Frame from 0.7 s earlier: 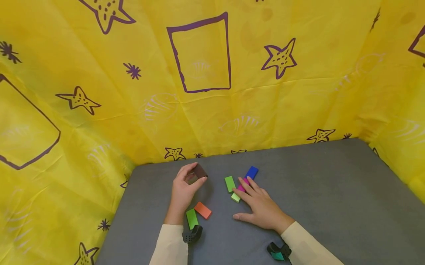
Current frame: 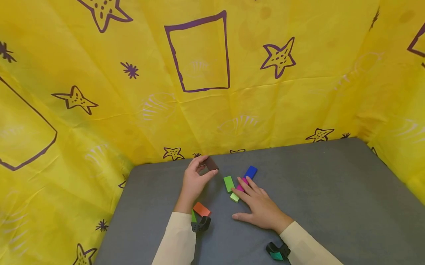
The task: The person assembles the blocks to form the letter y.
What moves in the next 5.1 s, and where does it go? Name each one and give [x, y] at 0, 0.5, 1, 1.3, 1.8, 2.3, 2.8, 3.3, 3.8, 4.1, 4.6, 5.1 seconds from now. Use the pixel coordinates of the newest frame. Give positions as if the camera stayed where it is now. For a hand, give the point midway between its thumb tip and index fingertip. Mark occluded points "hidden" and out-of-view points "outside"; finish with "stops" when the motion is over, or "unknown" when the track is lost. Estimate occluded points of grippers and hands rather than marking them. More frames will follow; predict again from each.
brown block: [211, 165] [220, 165] [224, 168] stops
left hand: [210, 163] [219, 163] [222, 167] [220, 166] [221, 167] [222, 167] [222, 167] [212, 160] [193, 161] [184, 167] [178, 179] [182, 191]

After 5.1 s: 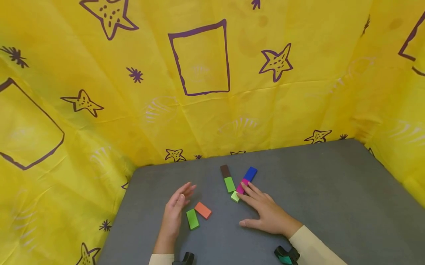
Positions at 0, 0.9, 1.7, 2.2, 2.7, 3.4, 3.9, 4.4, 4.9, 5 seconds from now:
orange block: [203, 211] [205, 208] [204, 204] [201, 200] [202, 198] [218, 203] [225, 206] [227, 209] stops
left hand: [184, 190] [204, 207] [204, 205] [199, 201] [202, 200] [218, 205] [225, 206] [228, 209] [219, 211] [220, 210]

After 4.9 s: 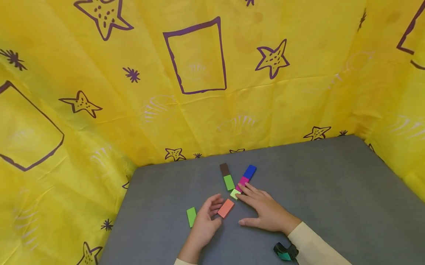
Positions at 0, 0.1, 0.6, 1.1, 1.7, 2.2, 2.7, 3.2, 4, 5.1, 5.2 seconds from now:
left hand: [218, 209] [220, 209] [223, 207] [223, 207] [223, 207] [222, 205] [205, 195] [183, 193] [174, 202] [195, 212] [194, 213]

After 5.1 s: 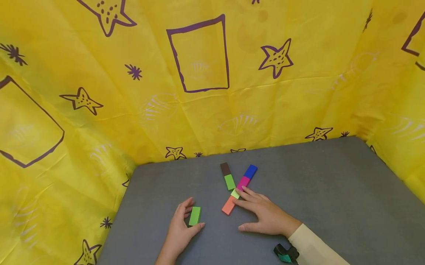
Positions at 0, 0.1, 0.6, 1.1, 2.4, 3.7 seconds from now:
green block: [195, 216] [194, 216] [193, 213] [192, 210] [207, 220] [218, 220]
left hand: [195, 211] [194, 212] [192, 212] [190, 209] [208, 220] [209, 218]

